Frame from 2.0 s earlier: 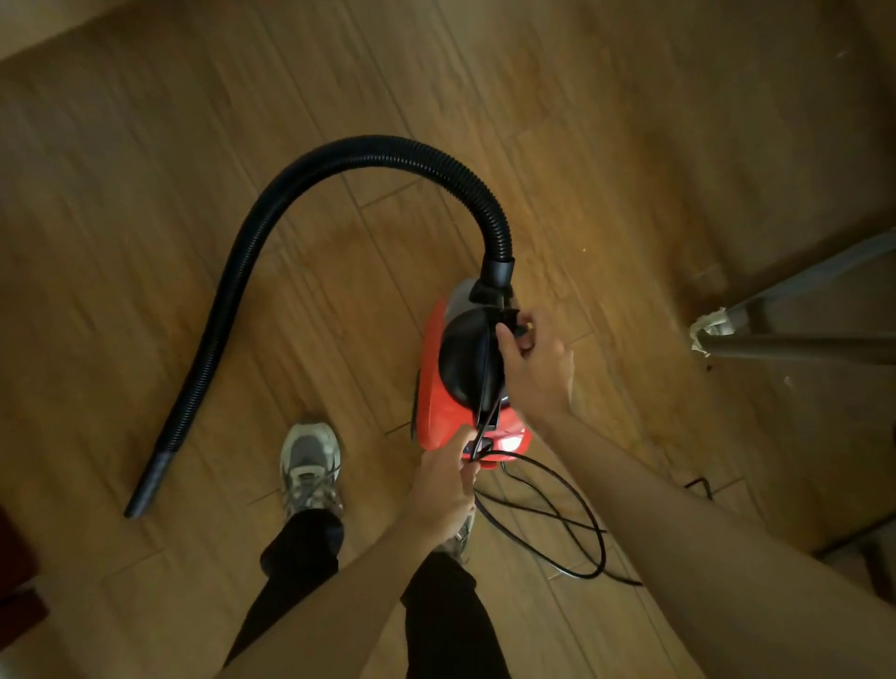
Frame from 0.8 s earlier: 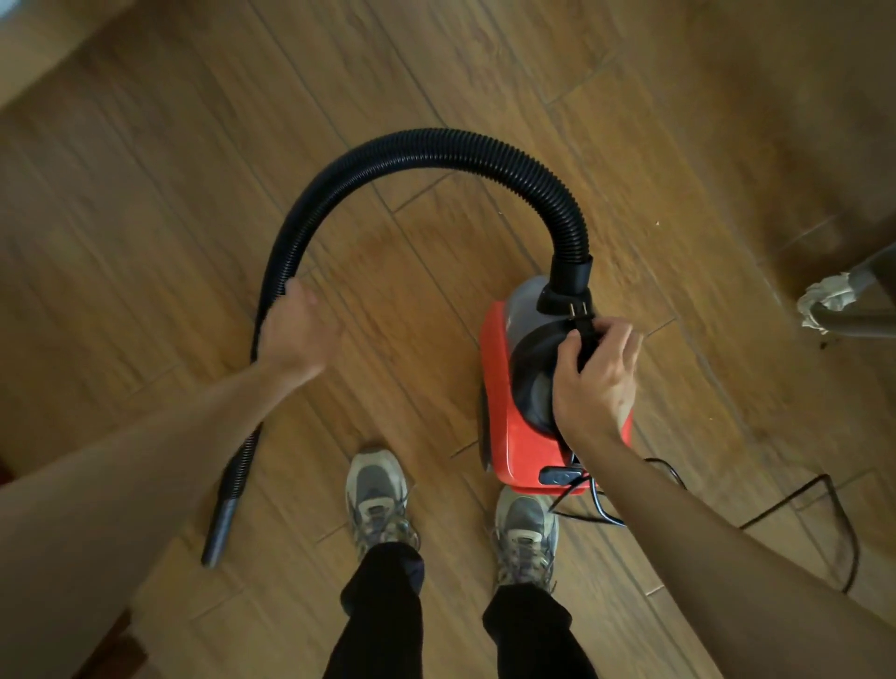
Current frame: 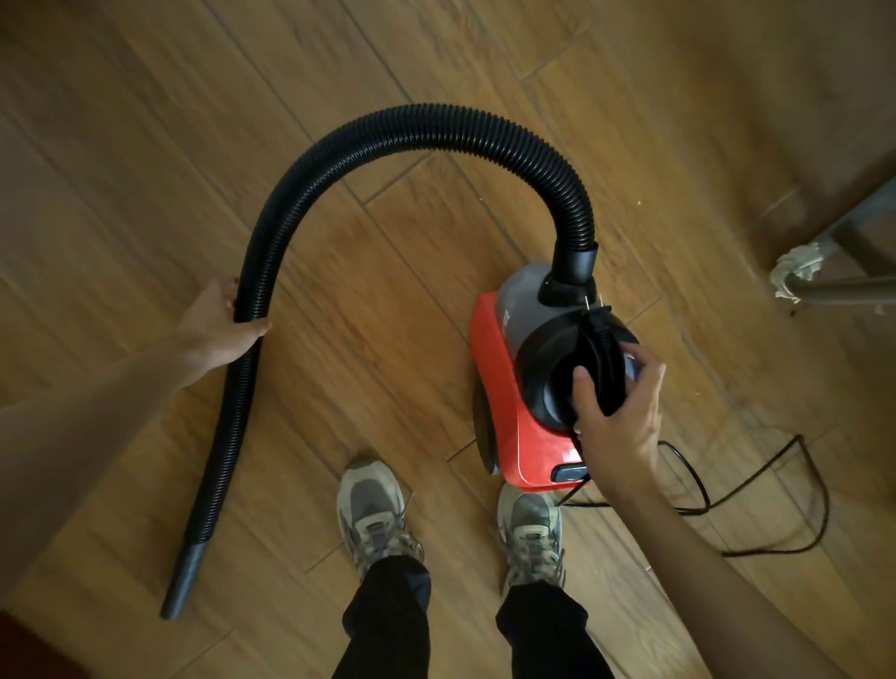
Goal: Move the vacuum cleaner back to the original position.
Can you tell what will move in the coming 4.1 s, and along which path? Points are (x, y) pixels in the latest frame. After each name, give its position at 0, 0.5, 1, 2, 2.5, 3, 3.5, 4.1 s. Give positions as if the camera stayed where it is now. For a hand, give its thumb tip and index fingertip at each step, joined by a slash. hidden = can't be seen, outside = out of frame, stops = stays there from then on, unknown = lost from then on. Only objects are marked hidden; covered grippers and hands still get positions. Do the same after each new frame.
red and black vacuum cleaner: (549, 381) (548, 401) (557, 351) hidden hidden hidden hidden hidden
black ribbed vacuum hose: (301, 185) (292, 176) outside hidden hidden hidden hidden hidden
black power cord: (704, 504) (746, 517) outside hidden hidden hidden hidden hidden
left hand: (272, 320)/(245, 294) (289, 346)/(271, 324) (165, 292)/(110, 250) unknown
right hand: (583, 373)/(615, 351) (584, 359)/(608, 345) (630, 219)/(664, 203) unknown

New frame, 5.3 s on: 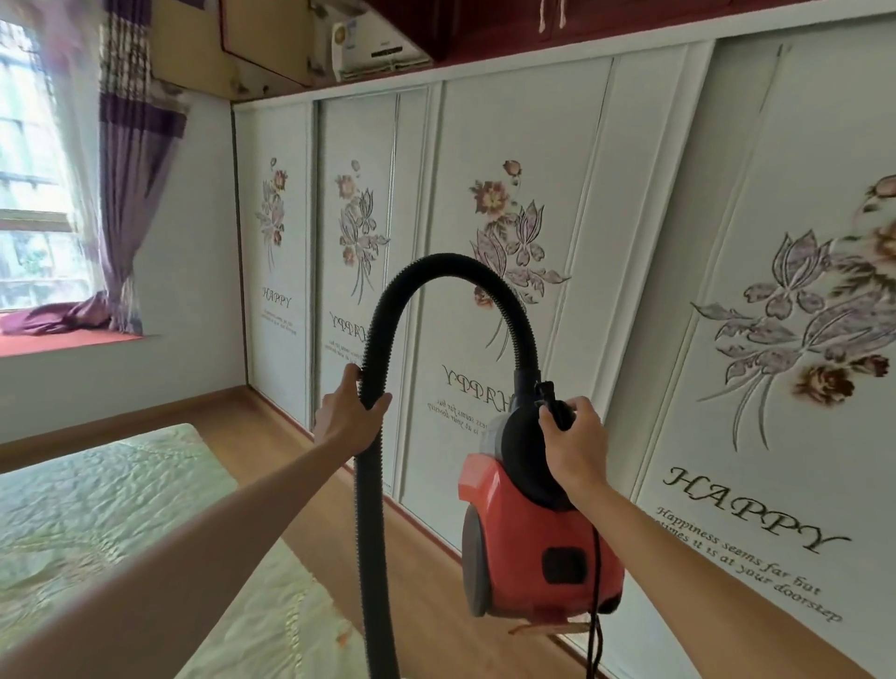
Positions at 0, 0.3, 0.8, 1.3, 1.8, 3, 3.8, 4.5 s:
red and black vacuum cleaner: (535, 521) (508, 469) (473, 395) (434, 369) (406, 340) (321, 315) (281, 304) (259, 305)
black ribbed vacuum hose: (378, 343) (370, 336) (358, 305) (334, 297) (321, 278) (250, 272) (217, 267) (201, 277)
black power cord: (595, 616) (555, 527) (508, 429) (465, 392) (432, 358) (341, 323) (296, 308) (272, 308)
left hand: (387, 393)/(365, 377) (379, 378)/(359, 367) (366, 333)/(350, 326) (344, 321)/(329, 317) (331, 301)/(316, 296) (259, 289)/(249, 286) (225, 281)/(216, 279) (209, 288)/(200, 285)
right hand: (545, 402)/(556, 410) (513, 376)/(522, 382) (467, 334)/(474, 339) (427, 318)/(432, 322) (400, 298)/(405, 301) (311, 287)/(315, 288) (273, 283)/(276, 284) (252, 289)/(255, 289)

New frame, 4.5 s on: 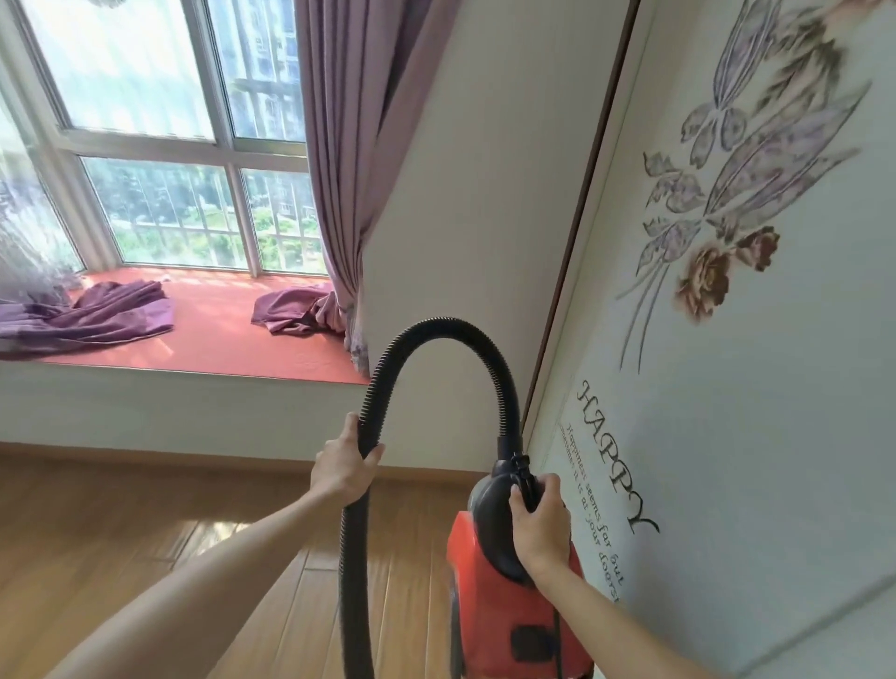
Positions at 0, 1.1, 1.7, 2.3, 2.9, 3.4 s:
red and black vacuum cleaner: (512, 588) (467, 500) (482, 499) (482, 502) (480, 503) (477, 512)
black ribbed vacuum hose: (377, 395) (405, 427) (430, 444) (432, 447) stops
black power cord: (557, 644) (475, 545) (502, 535) (499, 533) (505, 538) (504, 547)
left hand: (382, 445)/(362, 425) (403, 453)/(395, 446) (428, 476)/(422, 470) (428, 483)/(421, 477) stops
right hand: (517, 484)/(529, 484) (481, 466)/(486, 465) (489, 477)/(493, 477) (485, 481)/(490, 484) (483, 485)/(489, 487) (482, 492)/(487, 494)

